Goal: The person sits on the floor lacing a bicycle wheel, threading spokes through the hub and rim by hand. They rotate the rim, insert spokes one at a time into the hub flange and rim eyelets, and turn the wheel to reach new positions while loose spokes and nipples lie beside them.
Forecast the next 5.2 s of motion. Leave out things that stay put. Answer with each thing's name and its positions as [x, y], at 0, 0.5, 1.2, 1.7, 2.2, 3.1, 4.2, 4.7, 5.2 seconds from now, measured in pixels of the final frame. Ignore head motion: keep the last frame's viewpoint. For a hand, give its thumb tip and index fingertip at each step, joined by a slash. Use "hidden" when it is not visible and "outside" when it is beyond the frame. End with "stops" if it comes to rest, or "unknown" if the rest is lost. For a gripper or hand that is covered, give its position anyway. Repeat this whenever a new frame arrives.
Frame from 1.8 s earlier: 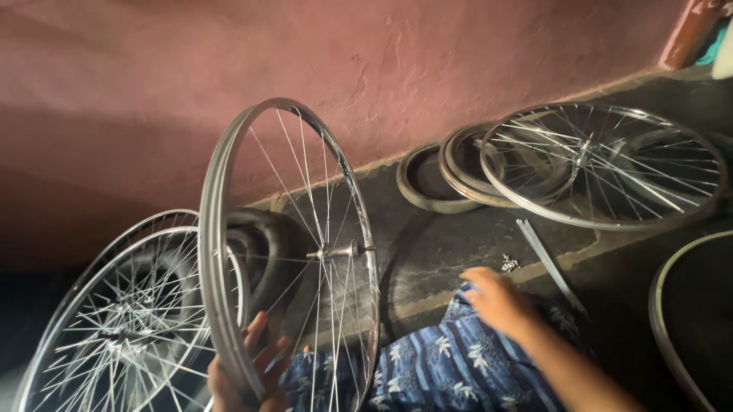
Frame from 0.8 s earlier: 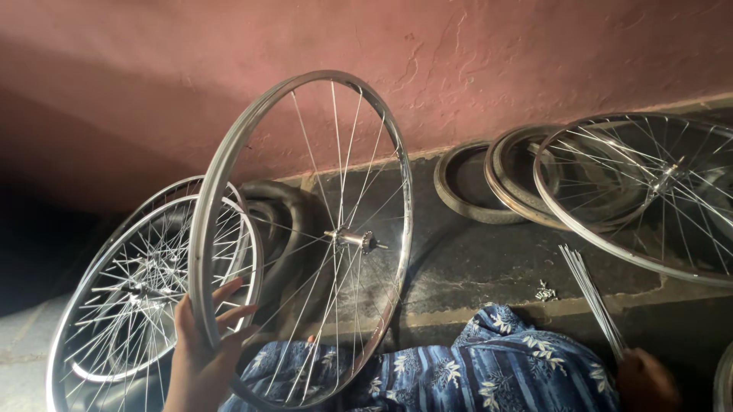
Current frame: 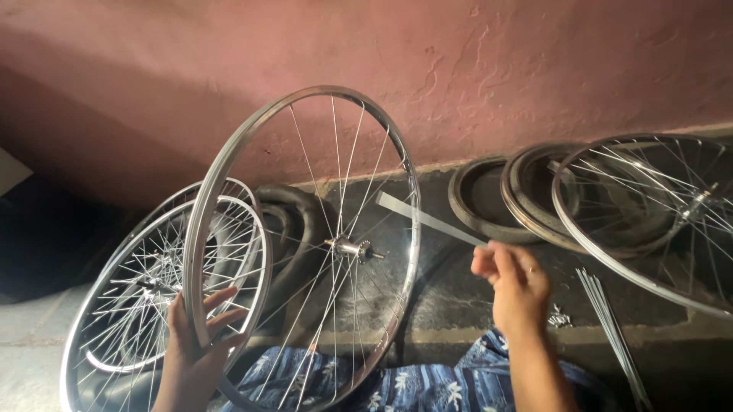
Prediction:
partly laced bicycle wheel: [315, 247] [314, 241] [318, 243] [340, 241] [327, 251] [324, 249] [336, 249] [331, 254] [332, 238]
thin metal spoke: [441, 225] [451, 251] [422, 251] [378, 245] [377, 254] [308, 259] [315, 248] [311, 309] [317, 285]
left hand: [230, 335]/[190, 285] [238, 336]/[194, 281] [246, 342]/[197, 292] [217, 312]/[250, 278] [321, 253]/[326, 247] [242, 282]/[229, 269] [274, 274]/[283, 253] [288, 401]/[292, 385] [274, 349]/[273, 335]
right hand: [503, 252]/[494, 246] [516, 252]/[499, 252] [478, 255]/[466, 252] [411, 263]/[403, 247] [412, 267]/[411, 261] [405, 272]/[405, 265] [406, 275]/[405, 266] [406, 277]/[404, 266] [538, 294]/[540, 288]

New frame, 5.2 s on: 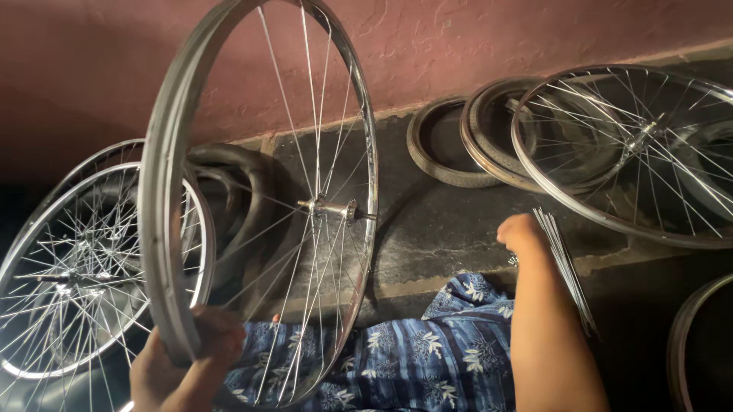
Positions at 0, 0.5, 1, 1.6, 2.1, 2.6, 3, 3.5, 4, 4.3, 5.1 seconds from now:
partly laced bicycle wheel: [281, 206] [287, 180] [293, 187] [296, 224] [318, 232] [325, 225] [326, 230] [311, 243] [304, 248] [299, 248] [305, 235]
thin metal spoke: [269, 263] [256, 236] [258, 235] hidden hidden hidden hidden hidden hidden hidden hidden
left hand: [225, 344]/[222, 329] [203, 271]/[212, 251] [217, 283]/[221, 254] [342, 320]/[338, 305] [349, 333]/[358, 317] [320, 304]/[333, 301] [349, 310]/[360, 310] [346, 317]/[358, 312] [347, 309]/[358, 305] stops
right hand: [499, 237]/[500, 231] [503, 241]/[507, 237] [500, 223]/[501, 222] [330, 371]/[331, 366] [352, 349]/[355, 345] [354, 352]/[358, 348] [402, 381]/[405, 377] [414, 367]/[404, 344] [358, 353]/[337, 337] [335, 350]/[331, 341] [351, 358]/[341, 340]

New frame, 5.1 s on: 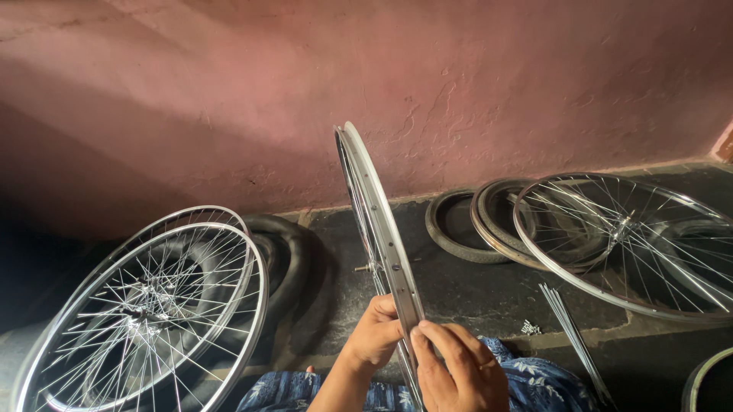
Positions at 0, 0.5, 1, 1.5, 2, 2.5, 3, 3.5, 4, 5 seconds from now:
left hand: [412, 324]/[416, 320] [407, 317]/[432, 312] [412, 321]/[416, 313] [410, 313]/[427, 308] [411, 318]/[417, 312] [409, 322]/[414, 309] [410, 317]/[432, 301] [415, 325]/[424, 307] [415, 330]/[425, 303] [397, 297]/[395, 289]
right hand: [419, 355]/[415, 335] [421, 345]/[414, 327] [413, 342]/[419, 328] [414, 335]/[419, 323] [417, 346]/[417, 325] [432, 352]/[417, 339] [403, 377]/[430, 331] [411, 411]/[435, 360] [415, 408]/[438, 360] [417, 399]/[443, 358]

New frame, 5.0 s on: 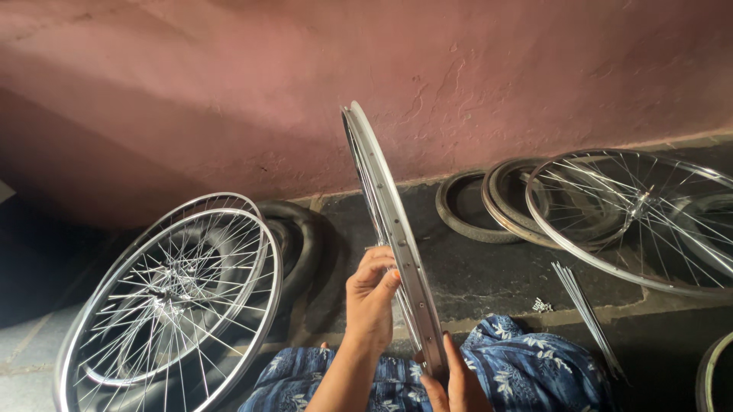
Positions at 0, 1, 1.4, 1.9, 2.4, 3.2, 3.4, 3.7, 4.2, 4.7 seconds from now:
partly laced bicycle wheel: [396, 247] [395, 242] [394, 243] [369, 238] [365, 240] [365, 236] [367, 233] [363, 232] [348, 224] [350, 220]
thin metal spoke: hidden hidden hidden hidden hidden hidden [614, 315] [553, 202] [457, 226] [455, 236]
left hand: [403, 274]/[400, 266] [399, 254]/[414, 259] [400, 253]/[411, 255] [365, 280]/[345, 243] [324, 339]/[314, 301] [311, 306]/[290, 249] [299, 297]/[282, 249] [291, 288]/[272, 248] [281, 281]/[249, 249] [285, 278]/[255, 247]
right hand: [425, 371]/[450, 332] [413, 371]/[438, 325] [414, 373]/[437, 328] [379, 411]/[377, 346] [575, 326]/[595, 309] [627, 341]/[628, 351] [645, 327]/[647, 338] [613, 250]/[627, 244] [510, 229]/[517, 226] [501, 228]/[504, 225]

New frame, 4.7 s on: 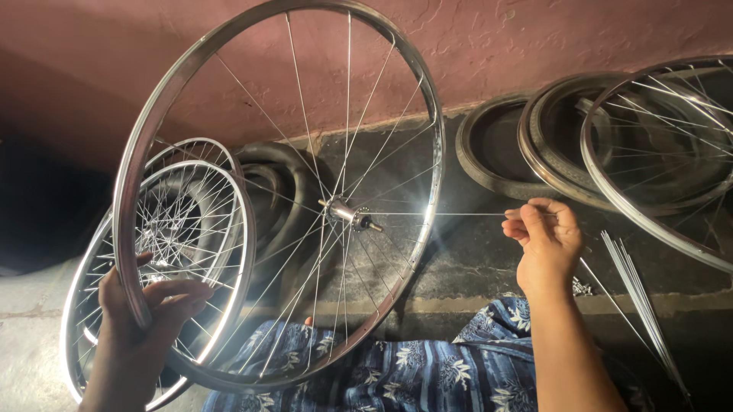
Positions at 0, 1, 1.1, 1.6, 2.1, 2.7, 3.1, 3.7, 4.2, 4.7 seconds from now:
partly laced bicycle wheel: [295, 204] [301, 213] [310, 217] [316, 227] [308, 223] [308, 223] [309, 225] [312, 227] [314, 225] [310, 230]
thin metal spoke: [458, 214] [344, 210] [335, 211] [338, 221] [305, 212] [293, 206] [294, 171] [322, 167] [321, 168] [263, 248]
left hand: [186, 301]/[143, 258] [169, 308]/[187, 284] [181, 305]/[223, 307] [221, 265]/[242, 245] [259, 194]/[264, 191] [250, 188]/[247, 193] [238, 116]/[237, 116] [314, 85]/[310, 43] [287, 101]/[310, 82] [76, 231]/[204, 227]
right hand: [527, 208]/[533, 203] [417, 251]/[427, 216] [400, 258]/[415, 212] [407, 253]/[405, 241] [409, 251]/[408, 240] [405, 253]/[404, 242] [397, 257]/[398, 243] stops

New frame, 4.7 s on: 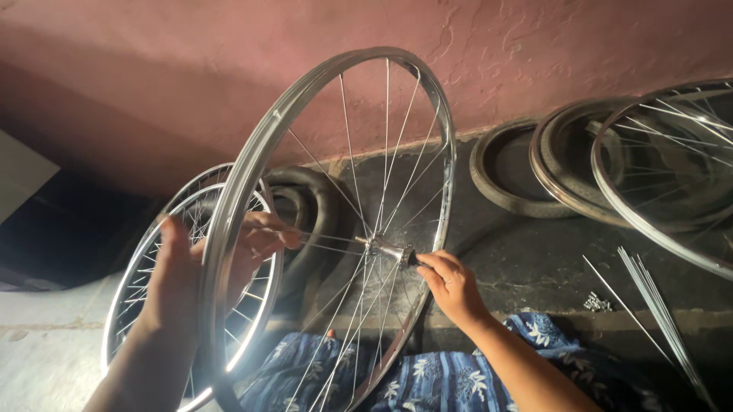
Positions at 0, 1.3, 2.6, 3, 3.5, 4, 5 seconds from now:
partly laced bicycle wheel: [341, 240] [324, 265] [330, 260] stops
thin metal spoke: [315, 245] [283, 306] [301, 347] [313, 331] [306, 332] [290, 334] [286, 339]
left hand: [182, 226]/[268, 228] [211, 339]/[234, 282] outside/[226, 359] outside/[246, 388] outside/[235, 388] [203, 372]/[210, 325] [191, 342]/[216, 319]
right hand: [419, 268]/[421, 256] [392, 264]/[386, 258] [409, 245]/[403, 234] [405, 243]/[401, 235] [404, 247]/[400, 239] stops

